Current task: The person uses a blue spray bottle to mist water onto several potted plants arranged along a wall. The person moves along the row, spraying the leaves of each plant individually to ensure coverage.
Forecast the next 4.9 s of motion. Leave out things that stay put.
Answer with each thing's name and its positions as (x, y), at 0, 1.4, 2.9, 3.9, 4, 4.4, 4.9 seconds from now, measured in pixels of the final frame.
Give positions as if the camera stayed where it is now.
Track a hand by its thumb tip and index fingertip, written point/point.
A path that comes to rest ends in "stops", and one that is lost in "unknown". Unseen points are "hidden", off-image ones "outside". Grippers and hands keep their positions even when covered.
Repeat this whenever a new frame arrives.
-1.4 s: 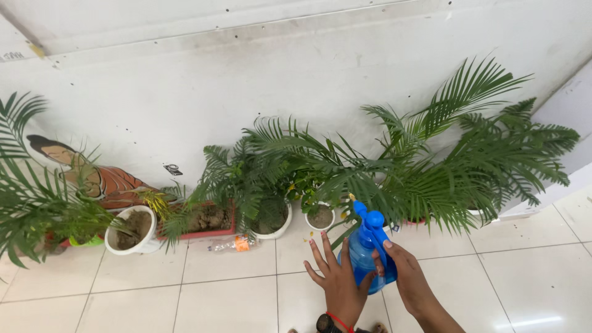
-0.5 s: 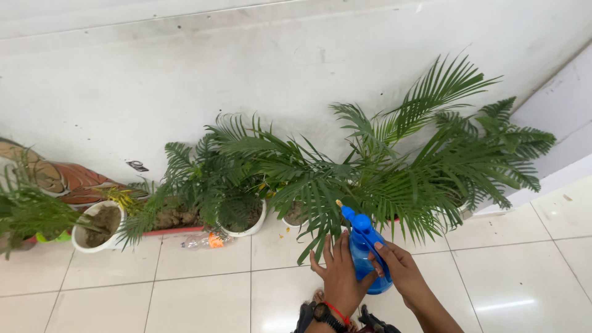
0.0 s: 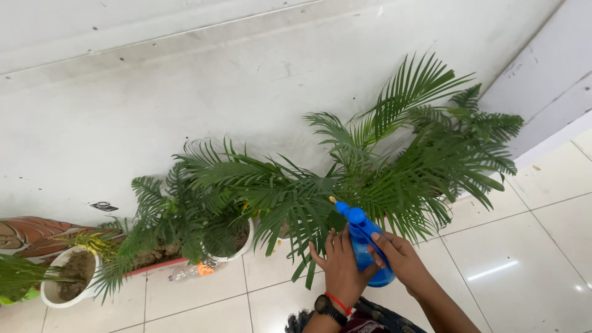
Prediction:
blue spray bottle: (366, 243) (482, 213) (488, 258) (563, 173) (568, 172) (585, 165) (575, 160)
left hand: (378, 267)/(347, 229) (491, 235)/(457, 195) (498, 283)/(464, 239) (561, 195)/(531, 156) (563, 194)/(534, 154) (567, 222)/(550, 199) (526, 230)/(528, 217)
right hand: (377, 235)/(371, 252) (499, 197)/(486, 216) (502, 252)/(490, 267) (586, 155)/(571, 170) (589, 153)/(574, 169) outside/(586, 164) (589, 139)/(575, 156)

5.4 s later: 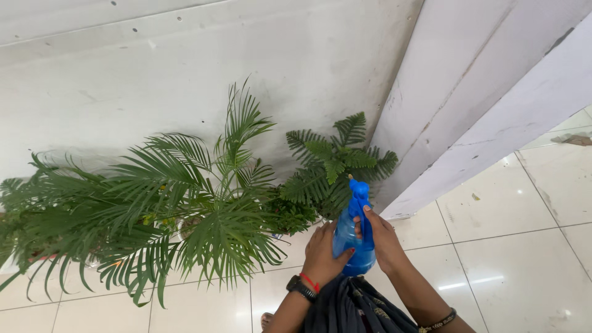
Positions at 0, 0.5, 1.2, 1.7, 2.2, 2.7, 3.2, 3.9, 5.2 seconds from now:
blue spray bottle: (356, 231) (343, 227) (274, 248) (207, 288) (181, 291) (167, 252) (145, 245) (87, 284) outside
left hand: (352, 252)/(333, 219) (347, 257)/(328, 217) (283, 273)/(253, 233) (219, 316)/(190, 267) (186, 305)/(160, 276) (171, 265)/(146, 237) (152, 264)/(125, 230) (86, 308)/(85, 260) outside
right hand: (368, 208)/(357, 221) (352, 213)/(342, 227) (280, 238)/(272, 253) (210, 278)/(205, 294) (188, 288)/(180, 302) (175, 245)/(168, 260) (154, 238)/(147, 253) (85, 286)/(81, 293) outside

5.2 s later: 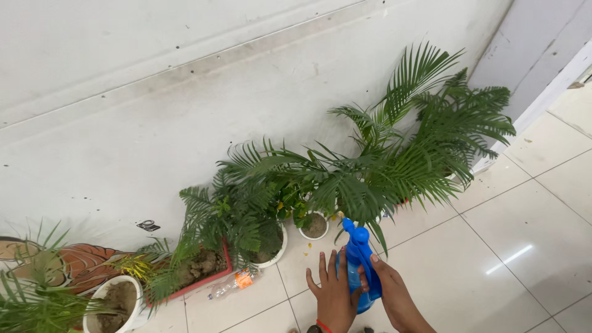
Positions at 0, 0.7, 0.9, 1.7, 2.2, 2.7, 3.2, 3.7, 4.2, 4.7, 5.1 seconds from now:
blue spray bottle: (361, 268) (309, 253) (284, 247) (264, 248) (269, 245) (276, 230) (281, 221) (279, 232) (257, 246) (221, 264) (196, 282)
left hand: (362, 290)/(340, 251) (314, 273)/(290, 237) (288, 269)/(267, 234) (269, 269)/(248, 235) (261, 259)/(245, 231) (276, 241)/(256, 217) (281, 236)/(261, 214) (283, 251)/(261, 227) (260, 269)/(240, 237) (226, 283)/(203, 255) (205, 299)/(181, 263)
right hand: (376, 258)/(361, 272) (315, 239)/(309, 255) (292, 236)/(285, 252) (268, 240)/(262, 254) (274, 237)/(268, 250) (278, 222)/(272, 234) (282, 213)/(277, 226) (281, 222)/(276, 234) (258, 229)/(251, 241) (222, 250)/(217, 263) (191, 274)/(188, 290)

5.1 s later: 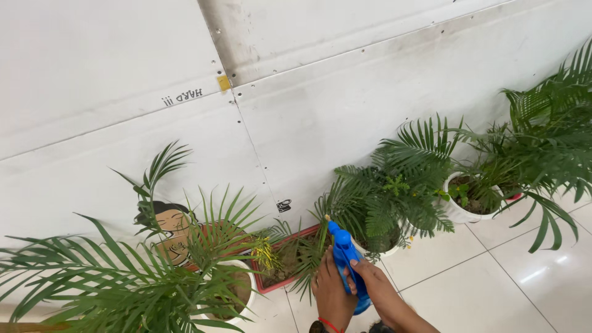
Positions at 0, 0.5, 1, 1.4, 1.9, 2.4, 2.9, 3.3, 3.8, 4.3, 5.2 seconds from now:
blue spray bottle: (349, 270) (338, 268) (337, 266) (345, 263) (361, 268) (367, 276) (365, 282) (363, 284) (373, 287) (371, 288) (374, 278)
left hand: (350, 289)/(327, 250) (342, 287)/(316, 250) (343, 290)/(316, 251) (349, 289)/(322, 249) (365, 286)/(336, 256) (370, 289)/(342, 270) (378, 291)/(337, 277) (377, 291)/(336, 283) (387, 296)/(343, 287) (387, 296)/(342, 287) (384, 283)/(343, 278)
right hand: (354, 262)/(346, 277) (340, 258)/(334, 272) (342, 257)/(336, 272) (349, 253)/(344, 267) (365, 255)/(362, 273) (369, 267)/(368, 284) (367, 269)/(368, 286) (369, 268)/(369, 287) (375, 271)/(375, 289) (374, 271)/(375, 290) (381, 258)/(381, 281)

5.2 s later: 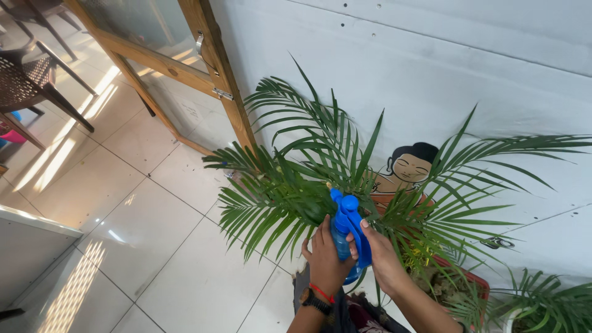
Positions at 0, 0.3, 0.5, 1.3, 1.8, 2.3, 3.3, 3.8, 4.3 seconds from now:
blue spray bottle: (349, 238) (353, 236) (353, 237) (339, 235) (331, 228) (307, 204) (303, 200) (329, 227) (350, 223)
left hand: (356, 256)/(326, 218) (359, 258)/(331, 216) (357, 257)/(331, 217) (344, 256)/(325, 211) (332, 249)/(324, 206) (306, 223)/(304, 185) (298, 217)/(306, 178) (320, 242)/(337, 203) (341, 238)/(360, 198)
right hand: (367, 224)/(351, 242) (368, 227)/(355, 241) (370, 224)/(355, 241) (348, 227)/(339, 243) (341, 219)/(331, 233) (316, 194)/(305, 208) (313, 191)/(300, 203) (343, 222)/(327, 229) (367, 219)/(349, 226)

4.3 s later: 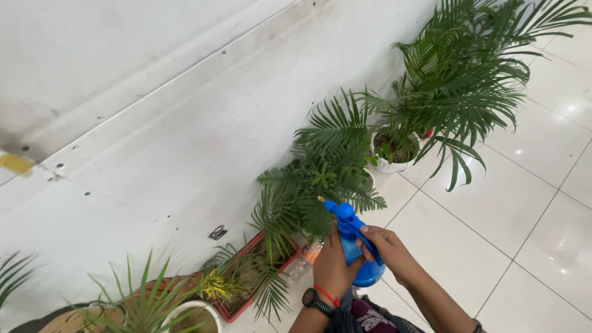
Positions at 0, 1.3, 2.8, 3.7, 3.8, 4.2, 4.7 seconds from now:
blue spray bottle: (357, 243) (399, 190) (512, 170) (537, 114) (538, 111) (544, 105) (587, 87)
left hand: (366, 260)/(332, 220) (405, 206)/(376, 170) (516, 184)/(488, 150) (541, 127)/(514, 98) (541, 124)/(514, 95) (548, 115)/(520, 90) outside/(561, 72)
right hand: (364, 226)/(360, 246) (409, 176)/(402, 194) (532, 159)/(517, 178) (556, 101)/(541, 119) (554, 98)/(540, 116) (557, 92)/(545, 111) outside/(588, 94)

